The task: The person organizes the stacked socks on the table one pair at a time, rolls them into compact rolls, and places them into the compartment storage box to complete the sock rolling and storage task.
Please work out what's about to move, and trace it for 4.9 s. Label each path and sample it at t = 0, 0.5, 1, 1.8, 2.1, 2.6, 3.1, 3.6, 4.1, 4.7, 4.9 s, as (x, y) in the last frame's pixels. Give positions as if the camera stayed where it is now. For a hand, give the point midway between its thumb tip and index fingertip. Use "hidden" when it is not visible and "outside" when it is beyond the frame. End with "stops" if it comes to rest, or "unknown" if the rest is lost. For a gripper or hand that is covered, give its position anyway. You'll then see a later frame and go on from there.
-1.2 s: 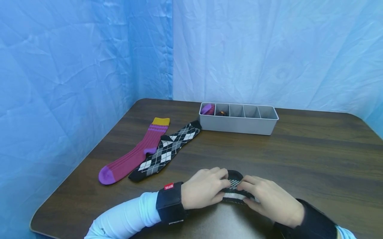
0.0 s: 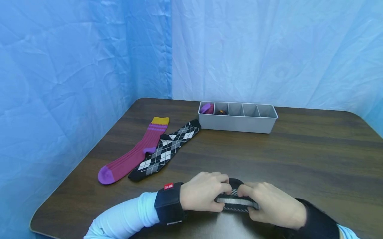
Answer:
black and gray striped socks: (235, 197) (238, 197) (238, 196) (237, 203) (239, 203) (237, 200) (238, 197) (242, 196) (235, 186) (236, 184) (235, 179)
left hand: (225, 199) (229, 197) (230, 198) (227, 201) (232, 201) (230, 201) (230, 195) (232, 195) (229, 182) (228, 182) (228, 179)
right hand: (242, 203) (240, 197) (238, 199) (241, 205) (242, 202) (239, 197) (240, 201) (240, 194) (235, 188) (235, 180) (231, 179)

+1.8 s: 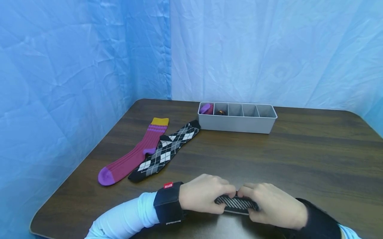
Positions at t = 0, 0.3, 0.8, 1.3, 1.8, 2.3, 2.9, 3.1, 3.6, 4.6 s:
black and gray striped socks: (236, 203) (239, 202) (237, 200) (237, 197) (242, 196) (235, 186) (235, 184) (234, 179) (231, 181) (230, 162)
left hand: (227, 202) (232, 201) (230, 201) (230, 195) (231, 195) (229, 183) (228, 182) (227, 179) (227, 182) (226, 162)
right hand: (241, 205) (242, 202) (239, 197) (240, 201) (240, 194) (234, 188) (235, 180) (231, 180) (231, 183) (228, 164)

